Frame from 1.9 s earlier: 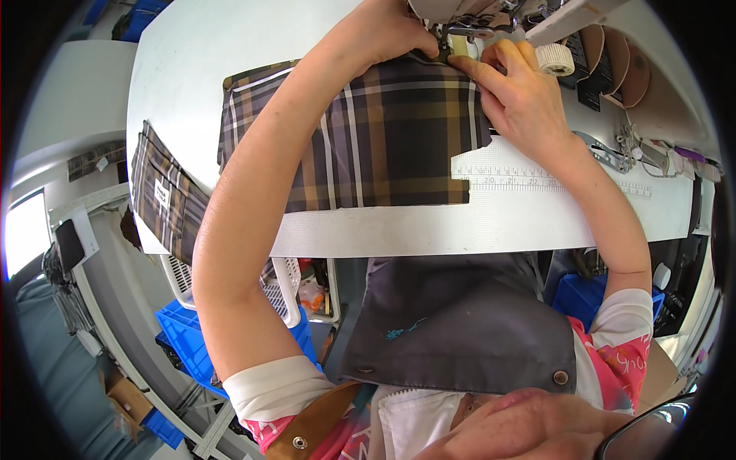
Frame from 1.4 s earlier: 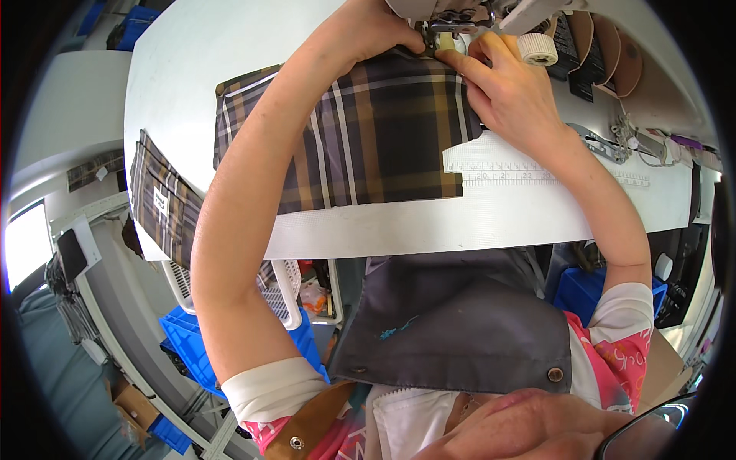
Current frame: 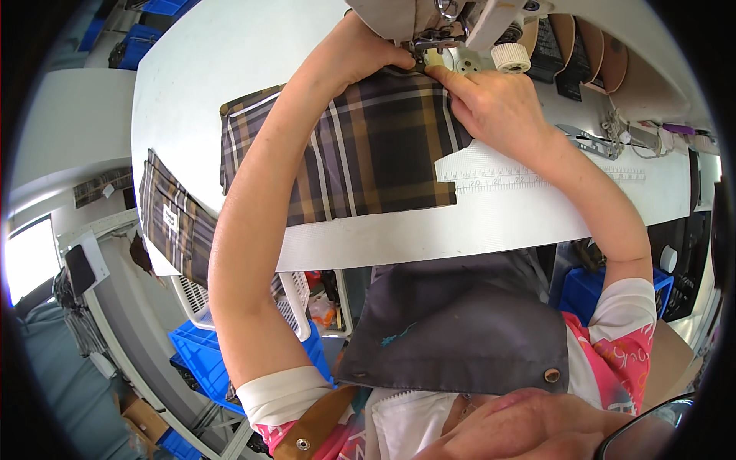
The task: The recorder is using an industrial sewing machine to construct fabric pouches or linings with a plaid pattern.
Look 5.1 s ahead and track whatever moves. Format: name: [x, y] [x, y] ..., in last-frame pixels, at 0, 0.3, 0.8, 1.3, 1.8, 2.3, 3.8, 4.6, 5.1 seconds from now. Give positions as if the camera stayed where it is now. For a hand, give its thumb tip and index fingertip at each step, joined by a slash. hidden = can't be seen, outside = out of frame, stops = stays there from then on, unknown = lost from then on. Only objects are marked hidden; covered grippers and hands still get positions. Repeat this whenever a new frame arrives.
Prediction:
brown plaid fabric pouch: [348, 145] [345, 143] [342, 141] [341, 142] [326, 137] [311, 121] stops
black printed care labels: hidden hidden hidden hidden hidden hidden [516, 95] [505, 100] [485, 114]
left hand: [408, 62]/[393, 46] [407, 60]/[391, 44] [402, 56]/[388, 36] [400, 57]/[390, 36] [411, 89]/[409, 72] [406, 85]/[411, 68] [517, 91]/[530, 94] [505, 98]/[515, 84] [452, 109]/[452, 104]
right hand: [454, 92]/[438, 74] [452, 90]/[437, 72] [447, 87]/[435, 69] [457, 95]/[436, 74] [446, 99]/[437, 85] [440, 100]/[437, 80] [580, 70]/[578, 57] [543, 134]/[528, 126] [522, 121]/[514, 111]

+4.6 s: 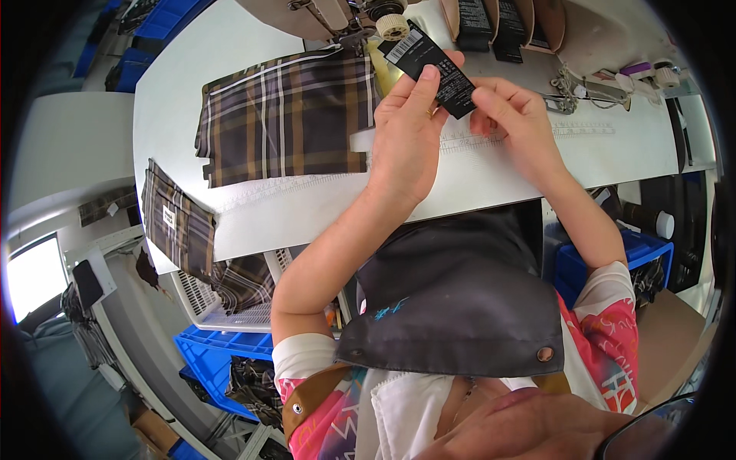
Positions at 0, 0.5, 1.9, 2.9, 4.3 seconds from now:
black printed care labels: [432, 71] [422, 89] [366, 80] [348, 68] [346, 86]
left hand: [427, 68]/[442, 56] [387, 88]/[390, 85] [350, 77]/[352, 72] [330, 68]/[332, 62] [341, 79]/[336, 83]
right hand: [475, 94]/[463, 91] [458, 89]/[453, 82] [441, 98]/[439, 101] [365, 173]/[344, 135] [414, 93]/[398, 76]

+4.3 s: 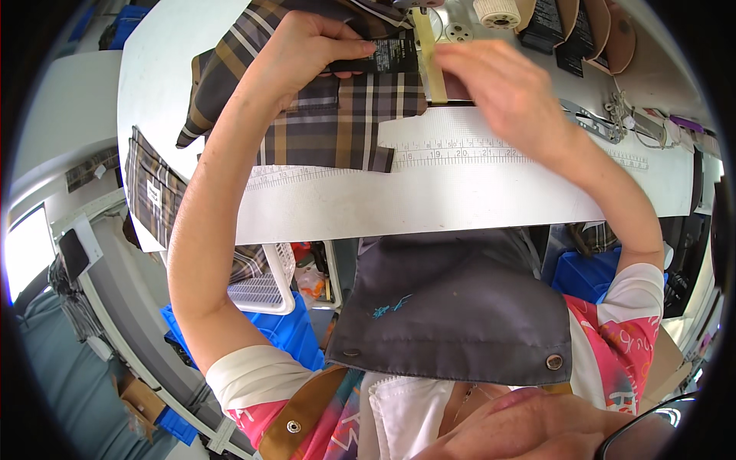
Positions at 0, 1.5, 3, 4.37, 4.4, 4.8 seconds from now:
left hand: [373, 47]/[364, 51] [375, 48]/[367, 50] [346, 121]/[369, 86] [387, 91]/[389, 78] [387, 91]/[389, 78] [368, 126]/[396, 99]
right hand: [462, 81]/[447, 58] [442, 83]/[423, 56] [430, 90]/[417, 63] [457, 56]/[437, 33] [453, 56]/[435, 35] [449, 67]/[416, 48]

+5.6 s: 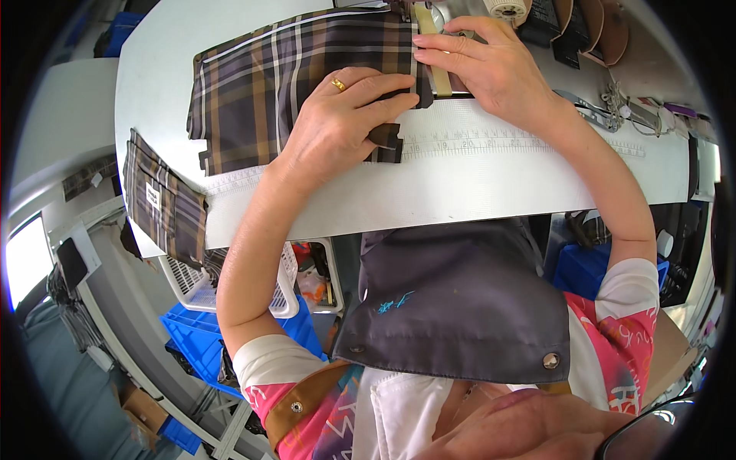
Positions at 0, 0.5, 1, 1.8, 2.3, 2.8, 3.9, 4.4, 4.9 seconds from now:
brown plaid fabric pouch: [302, 87] [295, 51] [289, 26] [338, 160] [357, 154] [358, 152] [359, 164] [369, 176] [366, 160]
left hand: [383, 111]/[412, 95] [368, 60]/[404, 38] [367, 39]/[399, 19] [374, 107]/[375, 76] [404, 87]/[409, 64] [407, 74]/[402, 47] [416, 226]/[428, 216] [419, 223]/[437, 230] [396, 230]/[401, 212]
right hand: [457, 65]/[422, 50] [454, 59]/[423, 42] [458, 49]/[439, 27] [456, 66]/[437, 49] [458, 64]/[426, 39] [456, 56]/[423, 38] [477, 228]/[463, 223] [492, 224]/[493, 223] [465, 243]/[466, 241]

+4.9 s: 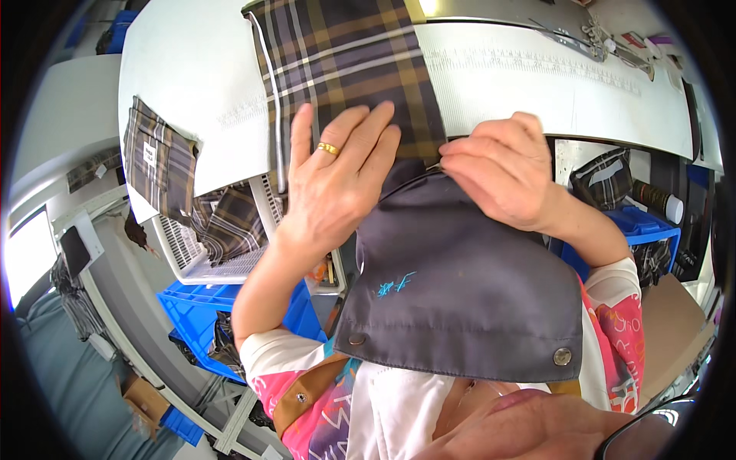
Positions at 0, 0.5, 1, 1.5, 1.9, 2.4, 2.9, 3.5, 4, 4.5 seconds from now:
brown plaid fabric pouch: [345, 83] [341, 77] [334, 44] [324, 7] outside outside outside [289, 65] [289, 39] [286, 32]
left hand: [381, 157]/[384, 135] [389, 81]/[395, 35] [379, 56]/[389, 23] [374, 60]/[386, 39] [358, 26]/[379, 8] outside outside [372, 38]/[378, 10] [374, 2]/outside [370, 9]/outside
right hand: [457, 168]/[455, 159] [456, 171]/[450, 163] [445, 116]/[432, 105] [418, 51]/[421, 43] [433, 27]/[411, 15] outside [451, 5]/outside [439, 25]/[403, 8] outside outside

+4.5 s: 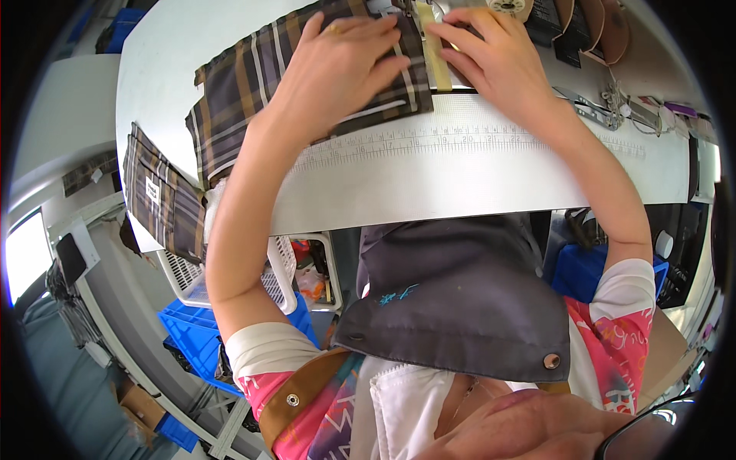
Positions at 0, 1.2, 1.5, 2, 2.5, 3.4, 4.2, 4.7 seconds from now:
brown plaid fabric pouch: [301, 78] [302, 95] [305, 94] [306, 92] [306, 97] [309, 93] [304, 67] [292, 33]
left hand: [393, 59]/[396, 33] [396, 103]/[402, 100] [404, 108]/[410, 104] [400, 109]/[412, 108] [404, 109]/[426, 91] [410, 118]/[419, 117] [396, 89]/[412, 78] [396, 37]/[405, 26]
right hand: [447, 53]/[439, 27] [422, 108]/[417, 113] [435, 109]/[421, 114] [446, 109]/[421, 111] [443, 75]/[426, 103] [468, 86]/[460, 78] [449, 77]/[431, 57] [444, 50]/[433, 25]

